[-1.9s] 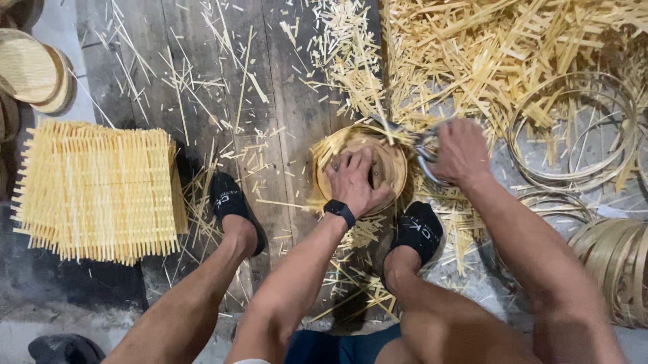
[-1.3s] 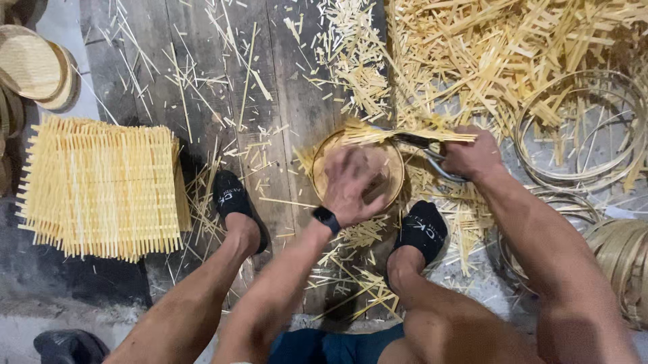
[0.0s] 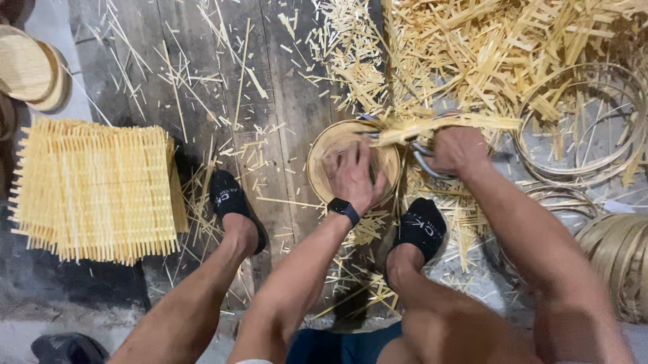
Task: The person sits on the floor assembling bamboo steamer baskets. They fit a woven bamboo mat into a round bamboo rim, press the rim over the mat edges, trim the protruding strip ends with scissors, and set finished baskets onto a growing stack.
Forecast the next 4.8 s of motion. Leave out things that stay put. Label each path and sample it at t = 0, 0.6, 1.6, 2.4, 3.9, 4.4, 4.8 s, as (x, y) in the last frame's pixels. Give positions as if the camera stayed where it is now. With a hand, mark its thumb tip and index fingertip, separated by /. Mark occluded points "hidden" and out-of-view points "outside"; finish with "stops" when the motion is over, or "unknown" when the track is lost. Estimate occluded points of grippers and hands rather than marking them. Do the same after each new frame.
large metal scissors: (409, 142) (416, 130) (447, 133) stops
round wooden mold with handle: (355, 166) (355, 171) (356, 188) (351, 176) (395, 174) (390, 168) (345, 149)
round woven bamboo basket: (354, 165) (355, 170) (361, 185) (355, 178) (332, 160) outside outside
left hand: (385, 172)/(363, 134) (371, 192)/(383, 161) (329, 151)/(321, 149) (338, 204)/(339, 197) (296, 157)/(296, 161) (354, 145)/(355, 152) (215, 146)/(184, 129)
right hand: (424, 153)/(449, 143) (436, 146)/(444, 135) (394, 186)/(398, 189) (384, 195)/(382, 199) (417, 186)/(424, 152) (430, 169)/(415, 148) (384, 164)/(375, 168)

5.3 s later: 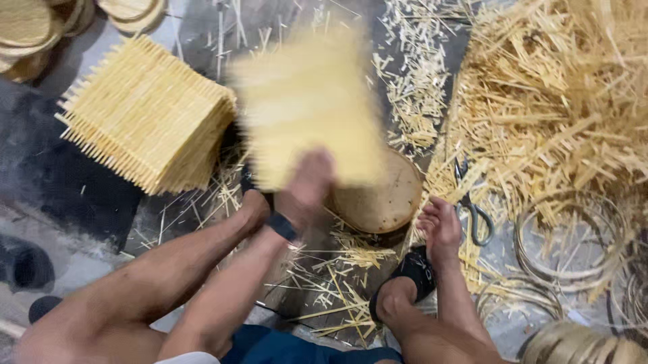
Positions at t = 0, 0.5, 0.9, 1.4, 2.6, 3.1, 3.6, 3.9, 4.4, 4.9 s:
woven bamboo mat: (307, 109) (382, 194) (373, 201) (384, 197) stops
thin bamboo ring: hidden hidden hidden (522, 348) (502, 259) (413, 221) (410, 178) (388, 186) (380, 193) (381, 195)
left hand: (313, 181)/(320, 158) (343, 180)/(331, 169) (330, 188)/(318, 178) (306, 167)/(286, 151) (460, 195)/(463, 204) (369, 140)/(357, 161) (345, 131)/(349, 151) (342, 154)/(341, 158) (340, 176)/(337, 168) (343, 176)/(339, 170)
right hand: (439, 207)/(430, 201) (413, 212)/(419, 203) (485, 230)/(504, 230) (515, 277)/(517, 274) (571, 237)/(556, 229) (496, 180)/(474, 201) (497, 189)/(471, 211) (438, 192)/(442, 189) (427, 202)/(431, 198) (426, 206)/(433, 201)

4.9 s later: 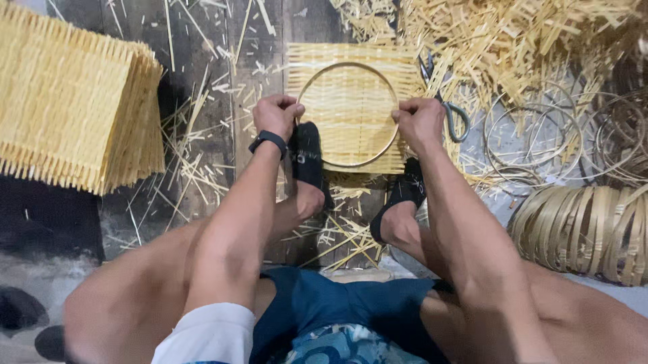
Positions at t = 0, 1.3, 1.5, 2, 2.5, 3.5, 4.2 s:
large metal scissors: (440, 101) (440, 101) (440, 101) (440, 101) (440, 101) (440, 101) (453, 119)
round wooden mold with handle: hidden hidden hidden hidden hidden (380, 102) (345, 110)
woven bamboo mat: (349, 109) (356, 111) (351, 118) (350, 122) (349, 124) (389, 85) (348, 106)
thin bamboo ring: (347, 114) (351, 120) (351, 125) (349, 127) (348, 128) (383, 87) (344, 110)
left hand: (302, 106)/(296, 100) (347, 68)/(346, 68) (345, 69)/(343, 73) (346, 69)/(336, 82) (327, 64)/(315, 59) (359, 100)/(360, 83) (368, 130)/(336, 78)
right hand: (396, 112)/(402, 105) (344, 124)/(348, 103) (369, 72)/(367, 75) (366, 72)/(372, 92) (335, 63)/(340, 73) (494, 128)/(503, 125) (437, 144)/(436, 142)

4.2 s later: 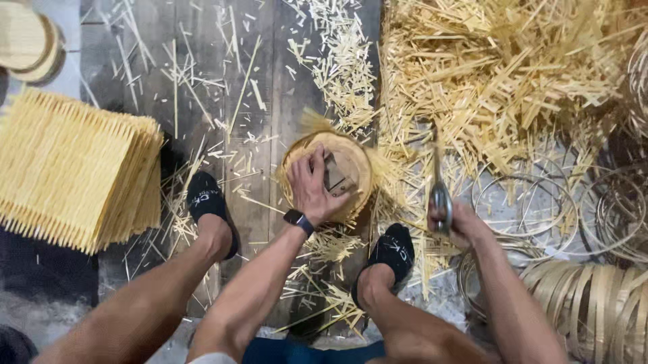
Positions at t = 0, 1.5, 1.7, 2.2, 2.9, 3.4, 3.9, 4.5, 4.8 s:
large metal scissors: (438, 187) (390, 177) (399, 176) (381, 170) (379, 167) (382, 174) (391, 171) (378, 168) (382, 166)
round wooden mold with handle: (330, 176) (337, 187) (335, 186) (335, 194) (333, 195) (327, 194) (330, 189) (332, 194) (328, 189)
woven bamboo mat: (329, 176) (337, 187) (334, 185) (334, 192) (332, 193) (326, 192) (330, 189) (332, 193) (328, 188)
thin bamboo ring: (329, 176) (337, 187) (334, 185) (334, 192) (332, 193) (326, 192) (330, 189) (332, 193) (328, 188)
left hand: (353, 194)/(321, 148) (352, 213)/(337, 158) (348, 216)/(338, 160) (331, 225)/(350, 175) (345, 219)/(348, 179) (331, 230)/(354, 191) (347, 213)/(324, 163) (336, 224)/(346, 172) (352, 197)/(329, 164)
right hand: (425, 209)/(425, 206) (398, 189)/(416, 184) (401, 186)/(419, 176) (394, 183)/(413, 168) (393, 182)/(413, 167) (393, 183)/(408, 183) (392, 183)/(413, 175) (400, 176)/(410, 167) (398, 183)/(414, 165)

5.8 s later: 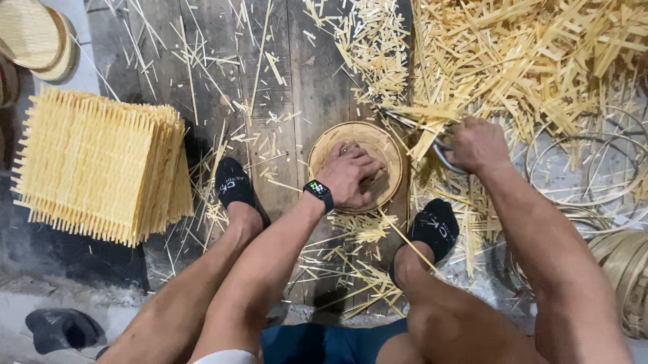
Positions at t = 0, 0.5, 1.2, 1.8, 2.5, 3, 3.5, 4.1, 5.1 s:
large metal scissors: (430, 131) (439, 129) (494, 124) stops
round wooden mold with handle: (355, 168) (354, 171) (369, 185) (363, 183) (359, 171) (358, 168) (390, 164) (388, 189) (355, 161)
woven bamboo mat: (355, 167) (354, 170) (373, 179) (364, 181) (364, 177) (363, 174) (389, 152) (340, 151) outside
thin bamboo ring: (355, 167) (354, 170) (373, 179) (364, 181) (364, 177) (363, 174) (389, 152) (340, 151) outside
left hand: (366, 196)/(379, 166) (372, 198)/(378, 189) (387, 141)/(380, 132) (335, 154)/(327, 150) (334, 188)/(341, 188) (345, 197)/(342, 191) (369, 163)/(363, 143) (300, 148)/(303, 144) (282, 132)/(271, 120)
right hand: (432, 146)/(453, 140) (453, 147)/(465, 146) (399, 175)/(406, 174) (401, 183)/(405, 182) (392, 194)/(391, 198) (385, 192)/(383, 193) (386, 173)/(408, 152) (402, 205)/(416, 169) (395, 169)/(389, 166)

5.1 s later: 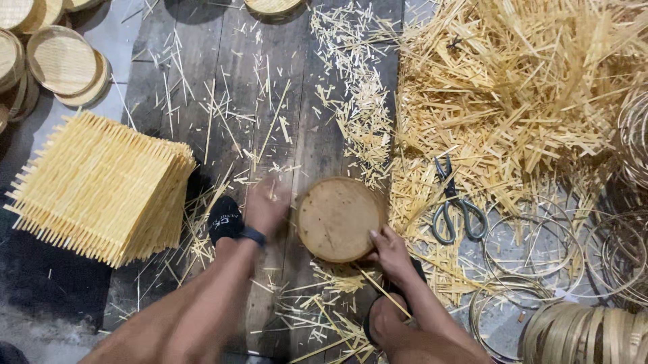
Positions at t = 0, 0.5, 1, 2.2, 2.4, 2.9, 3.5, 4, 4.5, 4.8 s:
woven bamboo mat: (89, 189) (76, 173) (337, 213) (339, 218) stops
thin bamboo ring: hidden hidden hidden (429, 231) (405, 237) (385, 301) (354, 212) (342, 201) (341, 215) (342, 214)
left hand: (281, 186)/(273, 174) (119, 166)/(119, 168) (338, 269)/(337, 253) (360, 191)/(373, 188) (355, 208)/(368, 205) (338, 178)/(337, 228) (293, 160)/(295, 180) (293, 184)/(293, 181) (298, 204)/(296, 200) (299, 206)/(296, 201)
right hand: (374, 230)/(368, 228) (381, 227)/(374, 231) (382, 219)/(388, 219) (511, 269)/(502, 261) (455, 252)/(476, 213) (352, 232)/(352, 231) (426, 176)/(408, 193) (391, 200)/(396, 195) (385, 212)/(388, 206) (386, 212)/(391, 208)

